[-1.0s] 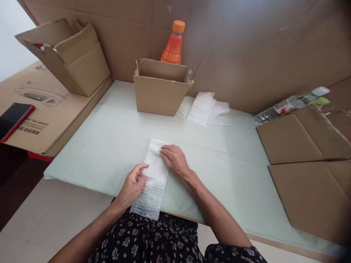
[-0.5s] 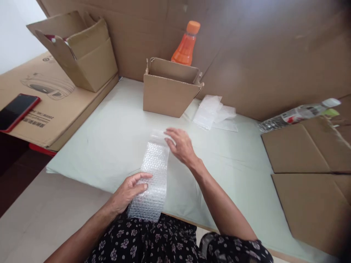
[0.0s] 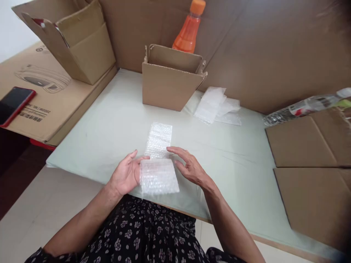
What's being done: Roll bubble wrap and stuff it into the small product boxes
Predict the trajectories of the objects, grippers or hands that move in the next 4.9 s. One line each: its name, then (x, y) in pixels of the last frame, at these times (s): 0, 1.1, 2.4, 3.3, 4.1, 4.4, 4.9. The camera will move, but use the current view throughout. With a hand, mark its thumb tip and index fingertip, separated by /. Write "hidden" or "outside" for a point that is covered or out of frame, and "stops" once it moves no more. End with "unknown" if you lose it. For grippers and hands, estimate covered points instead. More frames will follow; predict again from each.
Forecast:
long bubble wrap strip: (159, 162) (159, 149) (157, 157) (171, 157) (242, 143) (211, 134) (198, 138)
small cardboard box with white carton: (171, 79) (171, 79) (171, 79) (171, 79) (174, 115) (172, 133) (170, 133)
left hand: (140, 152)/(152, 158) (143, 168)/(145, 158) (148, 163)/(152, 154) (160, 147)/(158, 133) (165, 123)/(169, 126) (162, 153)/(171, 158) (160, 152)/(166, 158)
right hand: (176, 161)/(165, 150) (168, 162)/(169, 166) (164, 171)/(161, 162) (176, 157)/(174, 159) (250, 147)/(247, 141) (225, 133)/(221, 133) (206, 140)/(204, 144)

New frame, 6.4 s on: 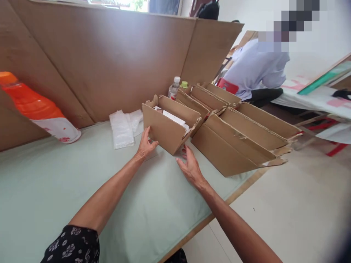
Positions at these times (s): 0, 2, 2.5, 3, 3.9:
small cardboard box with white carton: (170, 126) (162, 118) stops
small cardboard box with snack bags: hidden outside outside (1, 202) (44, 141)
square bubble wrap sheet: (121, 129) (121, 129) (121, 129) (121, 129) (110, 121)
left hand: (158, 141)/(150, 125) outside outside (20, 230)/(9, 222) (45, 171)/(25, 164)

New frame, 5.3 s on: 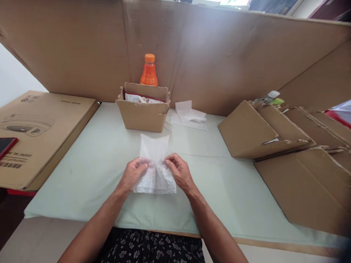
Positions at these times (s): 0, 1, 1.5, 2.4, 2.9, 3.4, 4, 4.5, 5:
square bubble wrap sheet: (155, 165) (143, 165) (149, 163) (152, 160) (146, 173) (145, 172) (146, 167) (145, 166) (147, 175)
left hand: (150, 163)/(150, 160) (131, 161)/(136, 156) (126, 177)/(129, 160) (133, 163)/(138, 160) (128, 169)/(141, 165) (137, 193)/(144, 189) (137, 176)/(139, 165) (137, 175)/(138, 164) (139, 173)/(141, 163)
right hand: (167, 160)/(165, 162) (175, 179)/(163, 176) (169, 166)/(166, 168) (166, 156)/(168, 150) (161, 187)/(158, 172) (159, 194)/(159, 180) (156, 176)/(153, 170) (151, 181)/(145, 178) (152, 173)/(151, 165)

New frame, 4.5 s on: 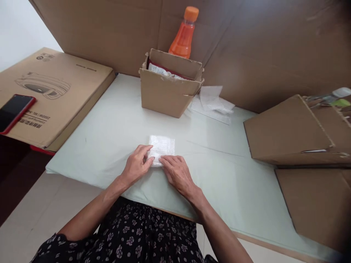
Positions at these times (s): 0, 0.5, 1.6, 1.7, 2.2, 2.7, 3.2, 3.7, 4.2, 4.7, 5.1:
small cardboard box with snack bags: (171, 85) (171, 85) (173, 88) (172, 100) (168, 135) (170, 131) (170, 130) (203, 136) (236, 168) (329, 214) (343, 214)
square bubble wrap sheet: (162, 150) (162, 159) (185, 164) (194, 163) (195, 125) (157, 128) (161, 132) (161, 132) (161, 132) (224, 149) (295, 168)
left hand: (151, 157)/(154, 147) (153, 155)/(155, 145) (164, 90)/(168, 93) (164, 103)/(168, 106) (135, 141)/(146, 142) (135, 142)/(143, 144) (126, 142)/(120, 123) (171, 147)/(166, 134) (201, 169)/(195, 156) (275, 211)/(277, 182) (251, 198)/(259, 191)
right hand: (164, 165)/(158, 161) (166, 157)/(166, 149) (187, 160)/(184, 159) (197, 161)/(194, 160) (203, 126)/(204, 123) (168, 130)/(170, 132) (224, 135)/(225, 131) (214, 166)/(215, 163) (247, 212)/(255, 206) (289, 241)/(317, 245) outside

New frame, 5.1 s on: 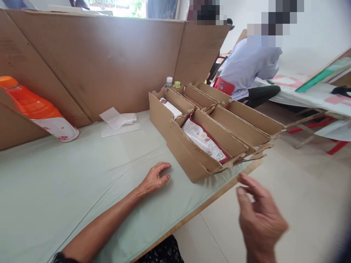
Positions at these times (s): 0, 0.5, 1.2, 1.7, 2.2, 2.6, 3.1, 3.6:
long bubble wrap strip: hidden hidden hidden hidden (180, 109) (133, 142) (108, 123) (112, 119)
square bubble wrap sheet: (125, 158) (181, 133) (136, 163) (137, 165) (139, 167) (137, 165) (101, 125) hidden
left hand: (169, 178)/(172, 167) (160, 175)/(163, 170) (131, 160)/(136, 157) (132, 162)/(138, 158) (130, 163)/(135, 160) (124, 152)/(128, 145) (110, 129)/(105, 119) (116, 121)/(111, 108)
right hand: (234, 186)/(236, 174) (187, 130)/(199, 131) (171, 109)/(170, 112) (178, 119)/(180, 122) (181, 104)/(180, 107) (151, 126)/(143, 125) unknown

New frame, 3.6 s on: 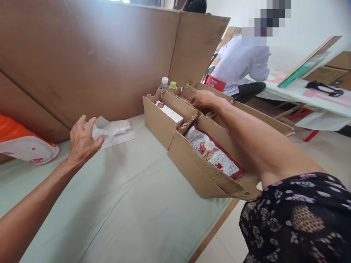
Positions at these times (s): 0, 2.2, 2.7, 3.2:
folded bubble wrap piece: hidden (89, 130) (59, 135) (64, 139)
left hand: (104, 134)/(96, 119) (88, 136)/(81, 125) (64, 136)/(62, 136) (63, 152)/(43, 145)

